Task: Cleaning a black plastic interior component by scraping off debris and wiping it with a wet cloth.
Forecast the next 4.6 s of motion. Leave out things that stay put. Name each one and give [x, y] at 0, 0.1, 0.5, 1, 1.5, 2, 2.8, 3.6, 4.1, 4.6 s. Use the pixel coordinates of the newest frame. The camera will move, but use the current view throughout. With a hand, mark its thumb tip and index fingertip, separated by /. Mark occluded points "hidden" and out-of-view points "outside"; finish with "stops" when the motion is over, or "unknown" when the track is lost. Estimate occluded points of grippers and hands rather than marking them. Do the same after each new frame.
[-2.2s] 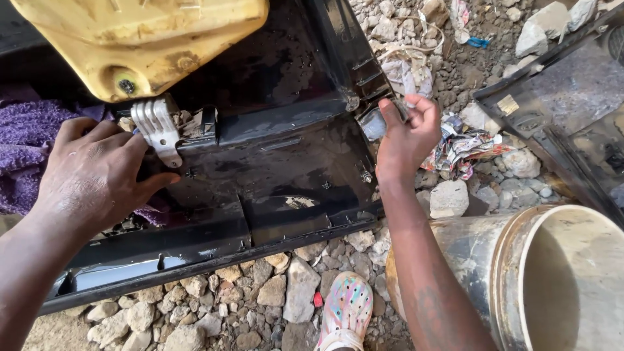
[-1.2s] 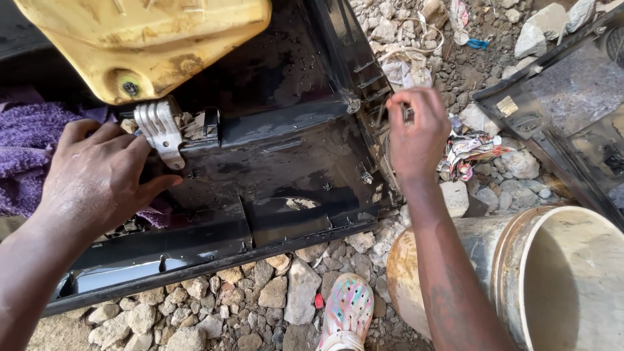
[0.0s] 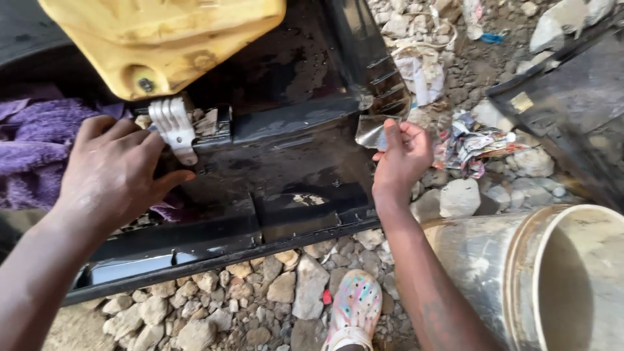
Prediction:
small folded dark sandpaper piece: [373, 133] [380, 132] [393, 123] [391, 121] [373, 130] [394, 124] [421, 121] [420, 118] [392, 179] [584, 295]
right hand: [391, 120]/[397, 124] [399, 119]/[403, 122] [404, 108]/[411, 107] [398, 108]/[407, 107] [386, 115]/[392, 113] [401, 105]/[409, 105] [408, 111]/[414, 106] [411, 102]/[415, 104] [410, 159]/[409, 159] [584, 275]/[574, 271]

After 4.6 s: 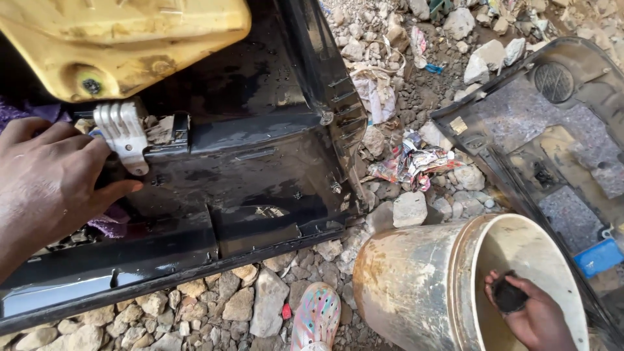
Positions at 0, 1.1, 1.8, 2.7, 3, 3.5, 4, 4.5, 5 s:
small folded dark sandpaper piece: [508, 294] [375, 118] [363, 139] [349, 143] [349, 137] [339, 163] [287, 203] [280, 201] [278, 210]
left hand: [139, 192]/[95, 168] [136, 189]/[89, 174] [136, 187]/[87, 170] [139, 188]/[90, 173] [138, 187]/[88, 172] [154, 183]/[105, 155] [276, 193]/[288, 201] [269, 201]/[269, 197] [264, 205]/[266, 194]
right hand: [507, 277]/[500, 273] [352, 115]/[364, 109] [359, 128]/[383, 123] [337, 149]/[355, 127] [339, 138]/[341, 141] [349, 171]/[324, 164] [283, 206]/[277, 196] [296, 192]/[278, 190] [278, 213]/[277, 205]

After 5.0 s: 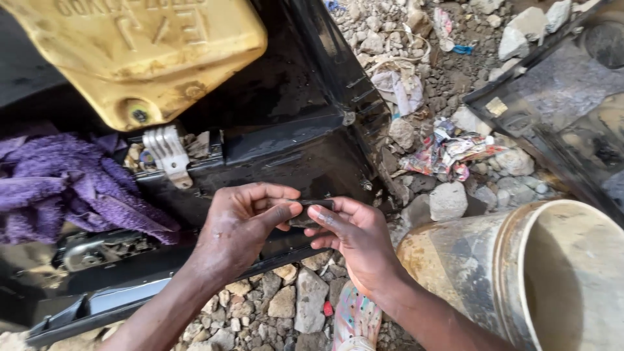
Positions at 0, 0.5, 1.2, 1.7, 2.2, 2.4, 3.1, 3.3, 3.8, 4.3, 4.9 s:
small folded dark sandpaper piece: [311, 212] [282, 218] [387, 136] [380, 129] [364, 141] [366, 138] [373, 131] [361, 142] [369, 134] stops
left hand: [298, 208]/[299, 197] [284, 203]/[295, 208] [251, 198]/[243, 144] stops
right hand: [312, 215]/[310, 207] [282, 232]/[288, 199] [389, 123]/[392, 124] [390, 114]/[387, 119] [378, 122]/[375, 123] [376, 119]/[372, 125] [385, 122]/[380, 125] [370, 127]/[367, 129] [379, 122]/[376, 124] [360, 128]/[365, 119] [363, 124]/[366, 119]

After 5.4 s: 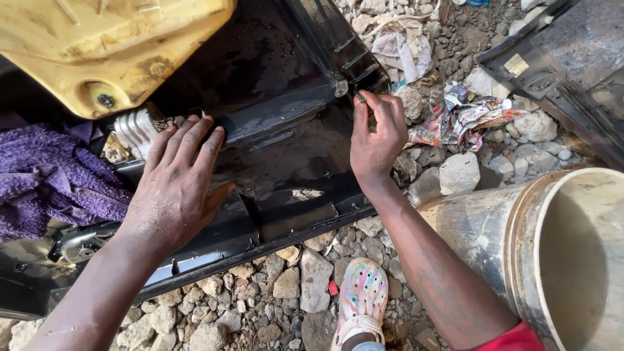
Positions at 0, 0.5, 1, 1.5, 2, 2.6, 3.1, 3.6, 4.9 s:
small folded dark sandpaper piece: [368, 112] [366, 111] [360, 119] [353, 109] [350, 110] [359, 108] [355, 107] [350, 112] [347, 108]
right hand: [359, 102]/[360, 92] [358, 100]/[361, 91] [349, 106]/[354, 98] [353, 99]/[356, 97] [353, 107]/[356, 108] [353, 100]/[359, 101] [360, 98]/[363, 91] [352, 92]/[353, 92] [352, 86]/[351, 86]

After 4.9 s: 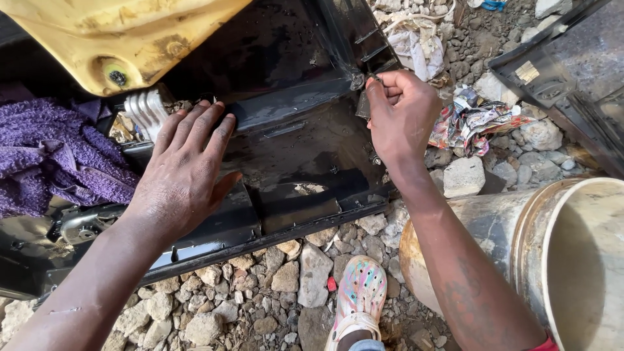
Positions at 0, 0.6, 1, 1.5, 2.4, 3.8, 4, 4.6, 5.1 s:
small folded dark sandpaper piece: [365, 101] [385, 89] [368, 89] [375, 84] [385, 87] [386, 51] [382, 49] [393, 86] hidden
right hand: [372, 79]/[371, 80] [395, 73]/[393, 68] [384, 74]/[384, 75] [388, 67]/[388, 69] [394, 65]/[394, 63] [380, 41]/[386, 37] [378, 44]/[383, 38] [384, 82]/[391, 70] [353, 65]/[357, 65]

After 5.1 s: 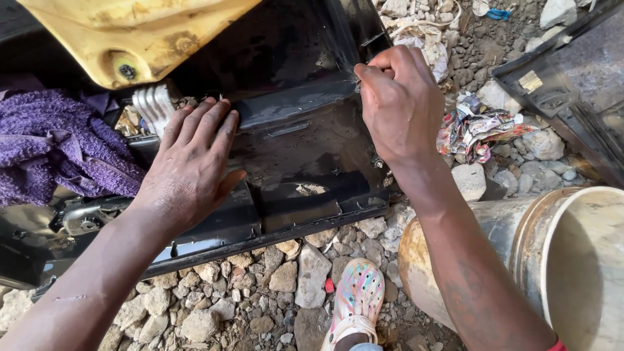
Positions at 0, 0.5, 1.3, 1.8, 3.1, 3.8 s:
small folded dark sandpaper piece: hidden hidden [396, 106] [371, 106] [367, 102] [372, 137]
right hand: [360, 66]/[363, 67] [353, 61]/[353, 63] [406, 89]/[413, 87] [389, 92]/[389, 90] [383, 85]/[382, 86] [384, 120]/[412, 86]

